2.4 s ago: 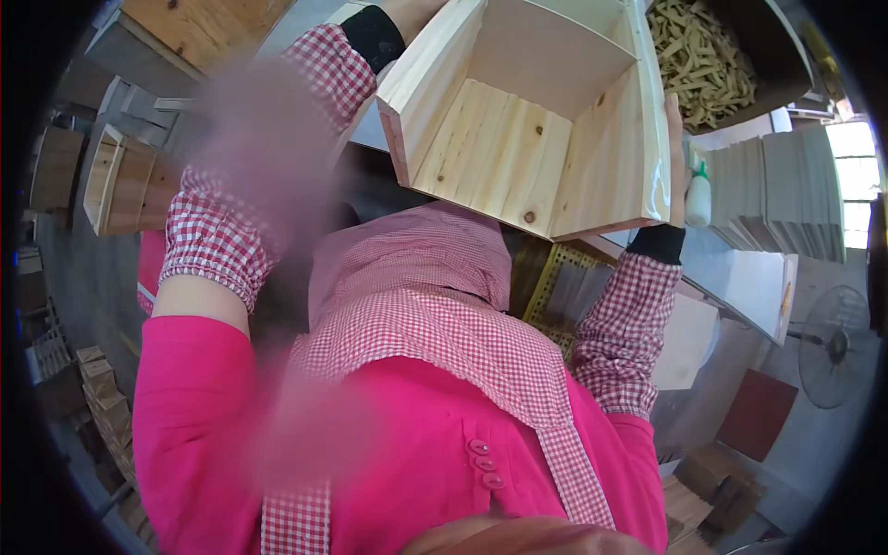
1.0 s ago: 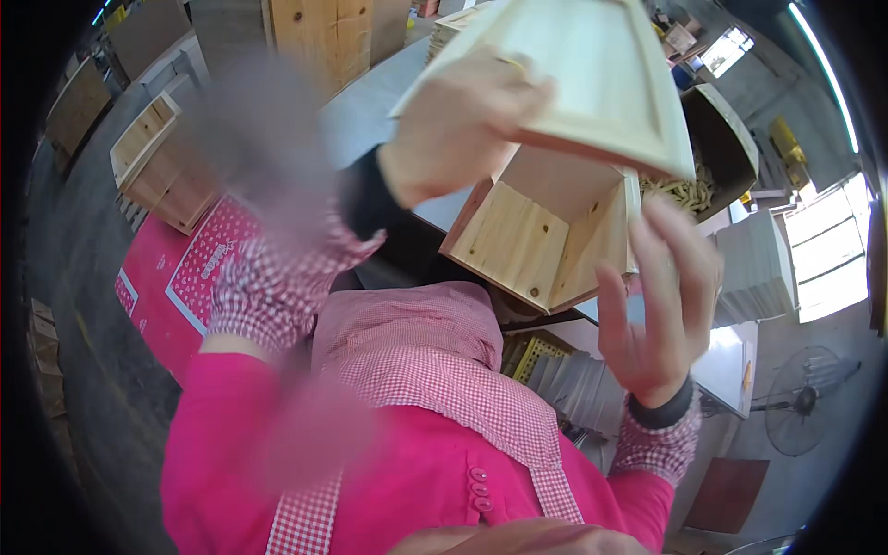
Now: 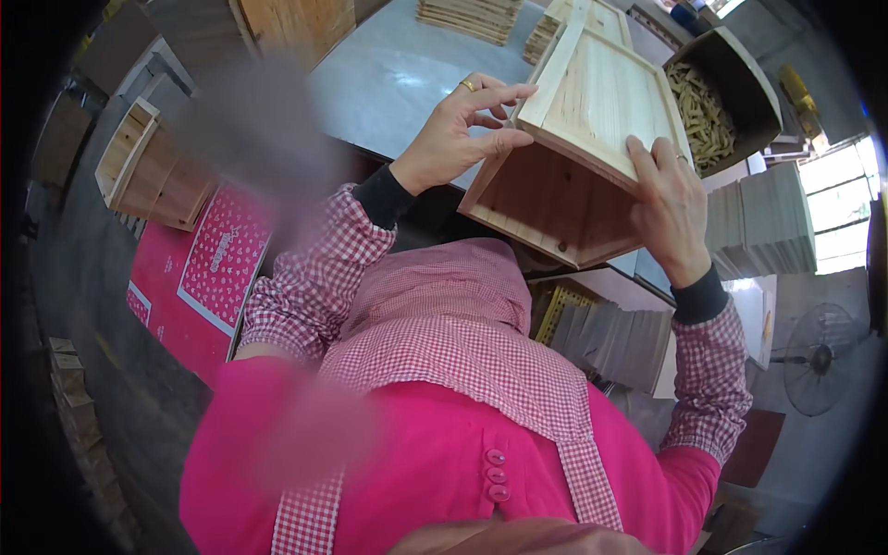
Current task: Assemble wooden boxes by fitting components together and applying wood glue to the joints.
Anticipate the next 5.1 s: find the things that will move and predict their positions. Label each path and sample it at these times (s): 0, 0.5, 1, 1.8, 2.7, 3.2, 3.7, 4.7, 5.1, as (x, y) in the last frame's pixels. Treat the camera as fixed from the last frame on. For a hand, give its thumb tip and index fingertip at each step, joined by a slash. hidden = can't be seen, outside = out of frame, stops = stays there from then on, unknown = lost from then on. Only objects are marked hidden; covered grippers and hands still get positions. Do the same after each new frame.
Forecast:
tapered wooden box: (576, 166) (582, 154) (600, 162) (572, 143) stops
framed wooden side panel: (608, 104) (609, 114) (628, 129) (604, 117) stops
tan rubber band: hidden hidden hidden hidden (768, 158) (588, 289) (533, 237) (568, 127) (592, 128)
left hand: (523, 144)/(536, 97) (503, 131)/(522, 97) (472, 125)/(485, 98) (446, 124)/(449, 81) (537, 102)/(567, 33) (517, 311)/(493, 274) (417, 201)/(417, 189) (636, 235)/(649, 218) (658, 239)/(662, 230)
right hand: (652, 187)/(638, 146) (634, 185)/(626, 150) (663, 229)/(678, 206) (677, 145)/(677, 148) (733, 164)/(731, 170) (602, 301)/(620, 306) (630, 275)/(635, 281) (630, 233)/(639, 221) (671, 167)/(667, 169)

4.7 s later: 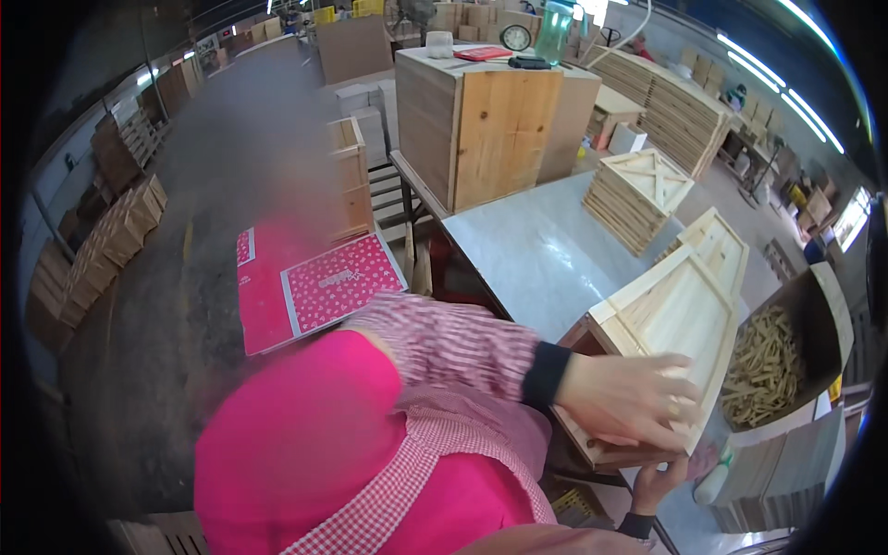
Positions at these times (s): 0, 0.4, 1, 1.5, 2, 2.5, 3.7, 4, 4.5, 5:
tapered wooden box: (652, 354) (647, 352) (647, 352) (641, 370) (648, 364) (651, 338) (641, 346) stops
framed wooden side panel: (673, 326) (673, 326) (673, 326) (657, 348) (675, 351) (677, 338) (668, 332) stops
tan rubber band: (633, 334) (656, 345) (659, 333) (678, 333) (693, 334) (687, 327) (680, 313) stops
tan rubber band: hidden hidden hidden hidden hidden hidden hidden (697, 394) (667, 403) (576, 422)
left hand: (646, 440)/(663, 430) (672, 460)/(679, 454) (675, 455)/(682, 445) (590, 334)/(605, 305) (580, 318)/(604, 299) (557, 309)/(580, 288) (501, 302)/(496, 319) (505, 310)/(491, 326) (542, 300)/(528, 295) (549, 418)/(562, 414)
right hand: (656, 454)/(669, 446) (721, 403)/(717, 405) (731, 404)/(733, 400) (673, 292)/(677, 285) (724, 399)/(705, 403) (694, 369)/(689, 367) (728, 377)/(727, 381) (703, 418)/(704, 420) (789, 363)/(794, 356) (567, 439)/(586, 417)

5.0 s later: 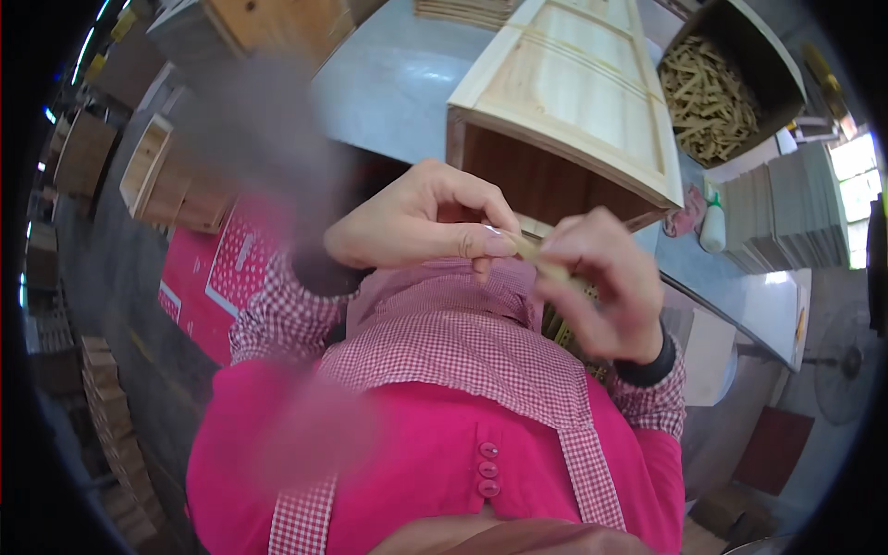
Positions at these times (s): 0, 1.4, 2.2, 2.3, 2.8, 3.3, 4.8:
tapered wooden box: (562, 111) (562, 111) (548, 112) (550, 99) (534, 59) (546, 76) (583, 80)
framed wooden side panel: (583, 76) (583, 76) (568, 90) (565, 95) (552, 74) (560, 91) (623, 88)
tan rubber band: (586, 58) (586, 58) (586, 58) (586, 58) (586, 58) (586, 58) (502, 124)
tan rubber band: (534, 254) (563, 161) stops
left hand: (500, 264)/(512, 247) (415, 89)/(421, 80) (550, 18)/(524, 36) (543, 2)/(513, 15) (465, 20)/(450, 36) (426, 23)/(421, 38) (651, 11)/(643, 7)
right hand: (537, 277)/(542, 244) (692, 187)/(688, 175) (635, 51)/(630, 72) (640, 47)/(641, 67) (595, 81)/(650, 56) (600, 104)/(646, 80) (621, 84)/(611, 98)

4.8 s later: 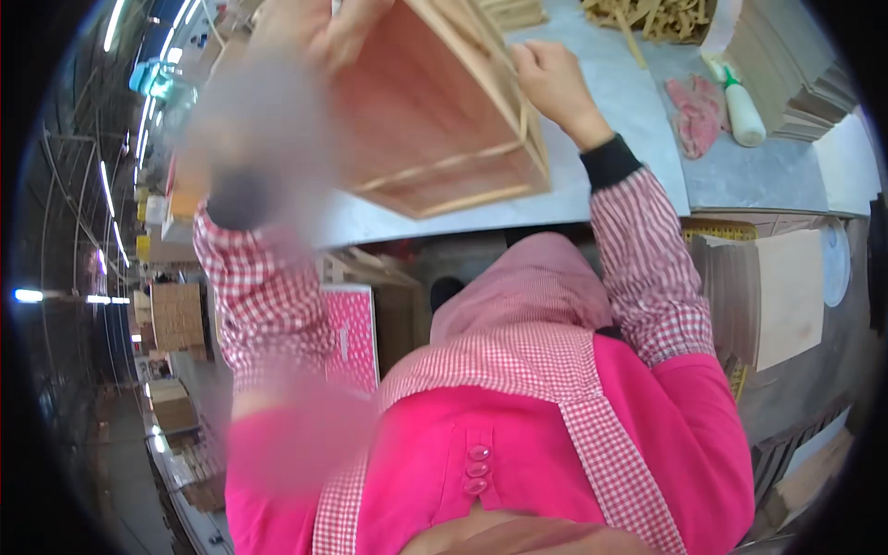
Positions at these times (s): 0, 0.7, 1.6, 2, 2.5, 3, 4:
tapered wooden box: (430, 104) (330, 185) (348, 129) (278, 66) (284, 22) (336, 31) (312, 42)
framed wooden side panel: (416, 118) (361, 180) (433, 135) (372, 127) hidden hidden hidden
tan rubber band: (444, 164) (342, 220) (399, 166) (336, 145) hidden hidden hidden
left hand: outside (157, 129)/(160, 107) (328, 87)/(337, 105) (249, 5)/outside (236, 117)/(237, 116) outside outside
right hand: (512, 43)/(522, 61) outside outside outside outside outside outside

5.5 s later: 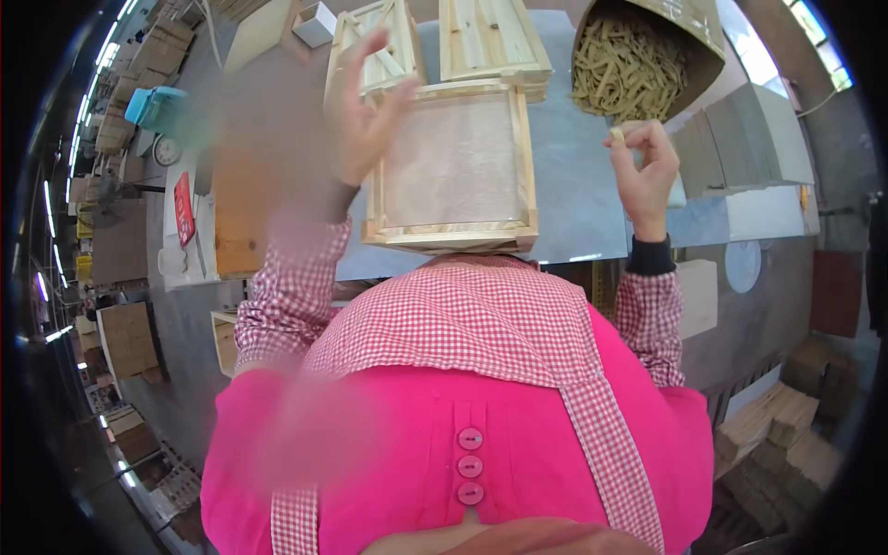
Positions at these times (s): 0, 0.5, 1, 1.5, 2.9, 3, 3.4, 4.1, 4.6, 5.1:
tapered wooden box: (455, 169) (455, 169) (455, 169) (455, 169) (470, 159) (467, 160) (464, 162) (464, 153) (466, 158) (465, 169)
tan rubber band: (617, 135) (433, 195) (447, 142) (443, 214) hidden hidden hidden hidden hidden hidden
left hand: (411, 79)/(385, 34) (394, 206)/(387, 193) (363, 165)/(344, 166) (373, 251)/(352, 231) (412, 90)/(428, 89) (400, 95)/(417, 89) (393, 169)/(390, 145) (400, 78)/(420, 88) (395, 141)/(409, 137) (356, 138)/(368, 134)
right hand: (614, 141)/(624, 143) (490, 214)/(498, 199) (565, 144)/(589, 146) (542, 237)/(568, 219) (518, 176)/(540, 159) (527, 164)/(548, 145) (534, 120)/(528, 99) (514, 195)/(523, 181) (535, 147)/(534, 120) (608, 165)/(598, 191)

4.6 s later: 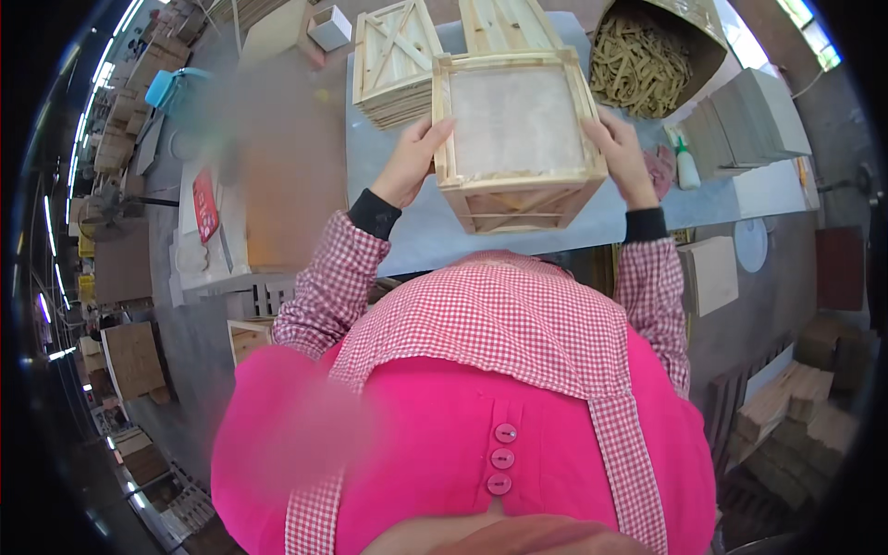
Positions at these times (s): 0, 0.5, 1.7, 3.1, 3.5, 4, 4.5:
tapered wooden box: (516, 139) (514, 150) (526, 141) (532, 138) (542, 137) (507, 145) (500, 138)
left hand: (454, 119)/(462, 118) (407, 120)/(415, 118) (467, 124)/(461, 139) (466, 121)/(466, 127) (485, 135)/(485, 114) (423, 143)/(442, 147) (421, 96)/(455, 103)
right hand: (585, 124)/(580, 102) (646, 141)/(639, 165) (592, 116)/(580, 109) (609, 121)/(601, 111) (613, 118)/(599, 106) (597, 139)/(588, 150) (602, 106)/(580, 99)

